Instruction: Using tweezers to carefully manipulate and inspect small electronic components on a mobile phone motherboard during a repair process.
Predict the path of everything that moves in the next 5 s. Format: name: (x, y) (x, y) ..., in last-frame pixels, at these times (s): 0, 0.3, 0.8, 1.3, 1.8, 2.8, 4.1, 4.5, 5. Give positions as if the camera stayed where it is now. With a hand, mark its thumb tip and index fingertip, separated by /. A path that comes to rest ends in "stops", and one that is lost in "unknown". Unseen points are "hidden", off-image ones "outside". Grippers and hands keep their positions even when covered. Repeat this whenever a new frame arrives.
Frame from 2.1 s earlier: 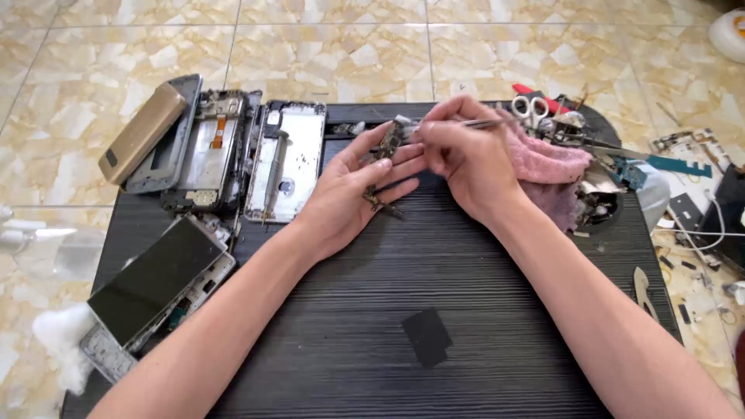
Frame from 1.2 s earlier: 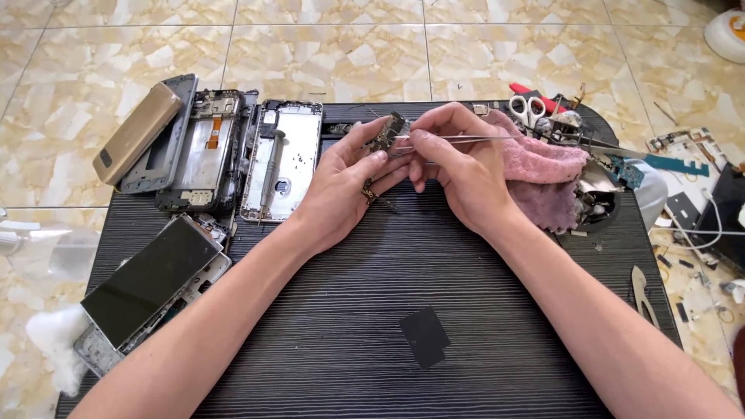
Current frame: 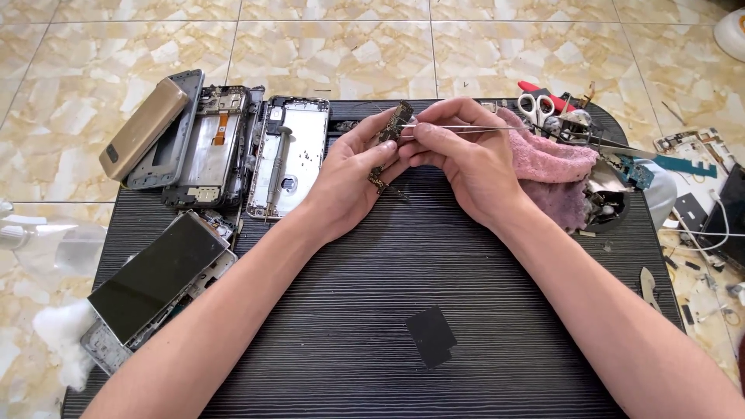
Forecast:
left hand: (390, 145)/(397, 109) (384, 145)/(395, 111) (383, 147)/(401, 118) (398, 135)/(407, 121) (399, 136)/(410, 120) (397, 137)/(404, 122) (397, 134)/(408, 119) (394, 134)/(410, 128) (396, 134)/(410, 128)
right hand: (421, 126)/(423, 115) (417, 124)/(423, 115) (413, 128)/(419, 117) (410, 131)/(418, 122) (410, 130)/(417, 119) (408, 131)/(417, 121) (416, 129)/(418, 118) (407, 135)/(411, 125) (412, 131)/(414, 122)

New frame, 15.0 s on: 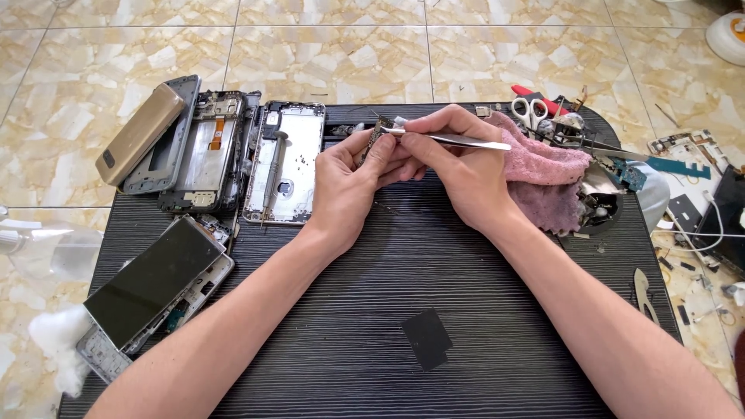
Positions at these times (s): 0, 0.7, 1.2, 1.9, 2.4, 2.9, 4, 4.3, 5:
metal tweezers: (448, 139) (449, 138) (447, 140) (449, 138) (452, 138) (453, 136) (436, 137) (443, 166) (427, 149)
right hand: (403, 136)/(406, 125) (407, 137)/(409, 125) (403, 136)/(407, 126) (407, 136)/(409, 125) (408, 135)/(410, 125) (410, 132)/(412, 124) (446, 135)/(421, 124) (434, 147)/(419, 142) (418, 141)/(421, 152)

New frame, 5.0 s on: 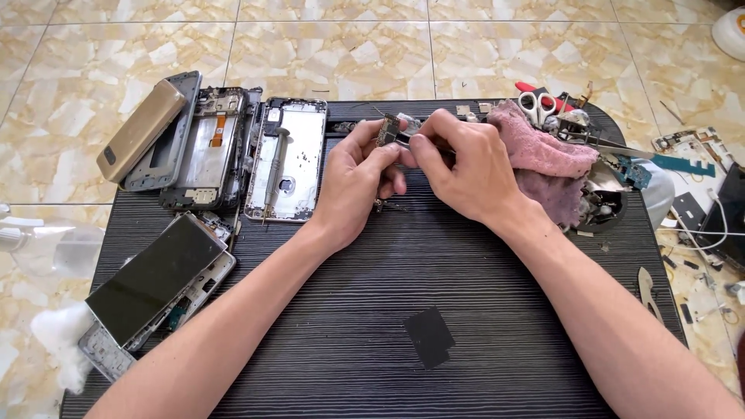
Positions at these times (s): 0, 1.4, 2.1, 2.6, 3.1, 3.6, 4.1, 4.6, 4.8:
left hand: (393, 147)/(406, 123) (395, 143)/(407, 134) (396, 143)/(406, 136) (383, 142)/(401, 133) (386, 144)/(404, 133) (389, 147)/(406, 139) (388, 144)/(403, 136) stops

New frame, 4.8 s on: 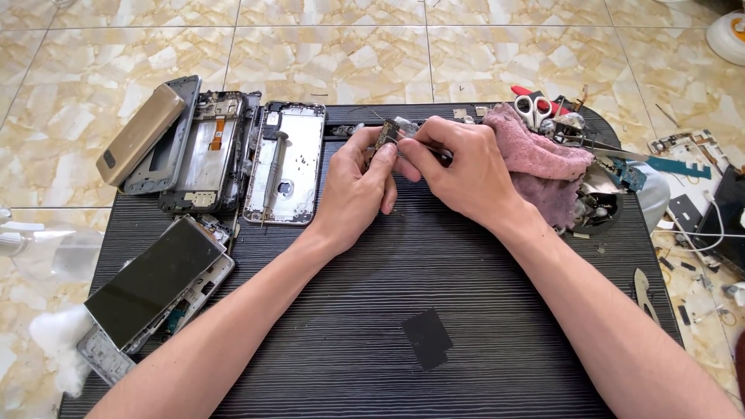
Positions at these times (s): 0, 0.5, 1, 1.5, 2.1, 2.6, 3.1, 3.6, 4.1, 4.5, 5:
narrow phone motherboard: (387, 137) (385, 137) (385, 136) (387, 138) (387, 136) (384, 135) (379, 136) (382, 134) (383, 137) (382, 139) (382, 164)
metal tweezers: (431, 147) (429, 147) (433, 148) (436, 149) (437, 150) (427, 148) (421, 152) (425, 144) (426, 148) (437, 147) (409, 146)

